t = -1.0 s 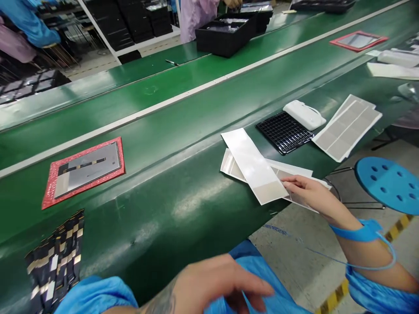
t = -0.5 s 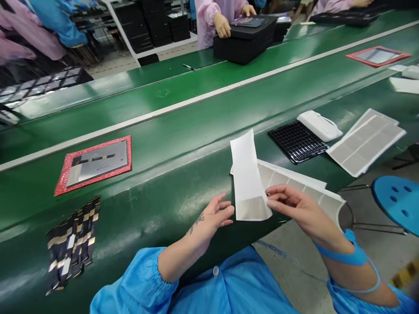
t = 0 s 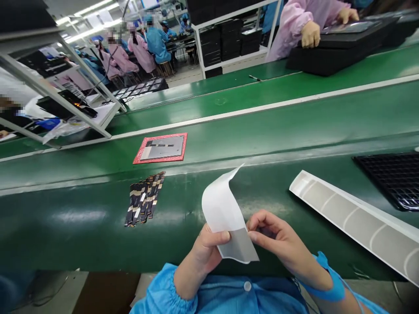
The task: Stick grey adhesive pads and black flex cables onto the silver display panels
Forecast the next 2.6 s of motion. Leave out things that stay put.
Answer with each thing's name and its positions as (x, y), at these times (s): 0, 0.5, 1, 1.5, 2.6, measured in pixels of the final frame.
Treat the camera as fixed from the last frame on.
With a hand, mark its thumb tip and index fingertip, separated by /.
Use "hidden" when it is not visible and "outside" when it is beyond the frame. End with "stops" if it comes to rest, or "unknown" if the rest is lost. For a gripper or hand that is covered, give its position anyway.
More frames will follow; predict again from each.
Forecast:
white backing sheet with a grey adhesive pad: (226, 214) (216, 214) (215, 210) (210, 214) (207, 205)
left hand: (230, 235)/(236, 223) (220, 230)/(224, 217) (219, 225)/(223, 217) (196, 237)/(220, 224) (214, 215)/(218, 212)
right hand: (249, 231)/(251, 234) (239, 235)/(238, 244) (233, 230)/(243, 240) (231, 223)/(241, 234) (228, 219)/(235, 229)

